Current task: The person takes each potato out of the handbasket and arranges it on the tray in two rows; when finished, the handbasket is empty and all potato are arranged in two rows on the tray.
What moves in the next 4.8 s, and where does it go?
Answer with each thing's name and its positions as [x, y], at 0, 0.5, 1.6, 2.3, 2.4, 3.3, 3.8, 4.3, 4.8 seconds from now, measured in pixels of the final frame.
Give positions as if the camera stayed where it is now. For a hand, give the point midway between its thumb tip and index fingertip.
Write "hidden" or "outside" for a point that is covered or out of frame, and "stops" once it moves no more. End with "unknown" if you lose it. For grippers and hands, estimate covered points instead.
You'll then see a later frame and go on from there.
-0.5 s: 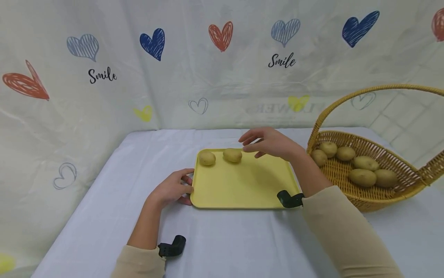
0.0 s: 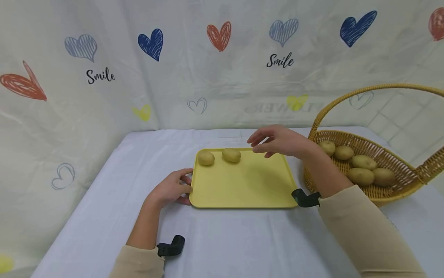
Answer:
right hand: [258, 147] [278, 146] [326, 143] [327, 146] [327, 147] [321, 153] [319, 159] [319, 159] [324, 151]

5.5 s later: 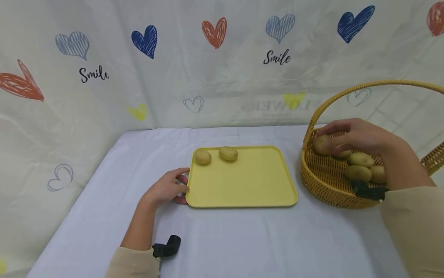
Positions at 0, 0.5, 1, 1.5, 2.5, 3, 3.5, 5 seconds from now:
brownish potato: [322, 144] [321, 144] [309, 144] [294, 143] [268, 143] [257, 146] [255, 152] [251, 154]
right hand: [328, 140] [328, 139] [316, 141] [302, 140] [272, 140] [261, 143] [257, 151] [252, 152]

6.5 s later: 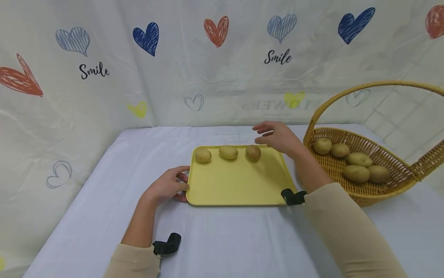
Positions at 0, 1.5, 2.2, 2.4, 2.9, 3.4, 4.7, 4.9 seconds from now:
right hand: [260, 135] [289, 138] [314, 139] [322, 138] [331, 134] [335, 133] [324, 145] [323, 146]

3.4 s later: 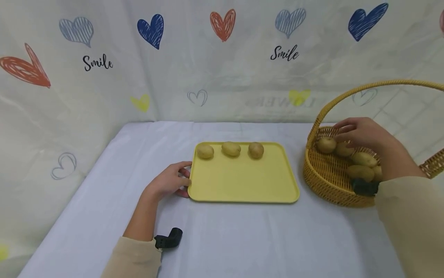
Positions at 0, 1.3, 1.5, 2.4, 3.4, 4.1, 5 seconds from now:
round yellow potato: [327, 144] [326, 147] [326, 148] [329, 141] [334, 136] [322, 140] [304, 142]
right hand: [341, 132] [329, 145] [328, 145] [332, 135] [338, 131] [331, 134] [310, 138]

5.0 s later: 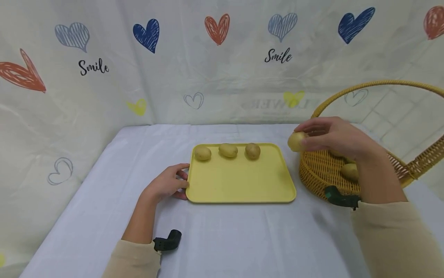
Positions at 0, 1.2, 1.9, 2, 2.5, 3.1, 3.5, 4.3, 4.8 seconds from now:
round yellow potato: [298, 141] [270, 145] [271, 149] stops
right hand: [305, 137] [273, 142] [273, 148] [273, 148] [272, 147] [271, 146] [272, 138] [277, 130] [288, 130]

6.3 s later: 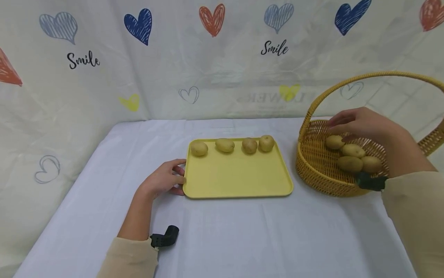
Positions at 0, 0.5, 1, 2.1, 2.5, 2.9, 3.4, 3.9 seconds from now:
large oval potato: [350, 164] [350, 164] [348, 164] [343, 158] [339, 151] [336, 146] [336, 142] [335, 139]
right hand: [334, 128] [346, 140] [355, 159] [345, 154] [340, 146] [336, 142] [336, 136] [334, 133]

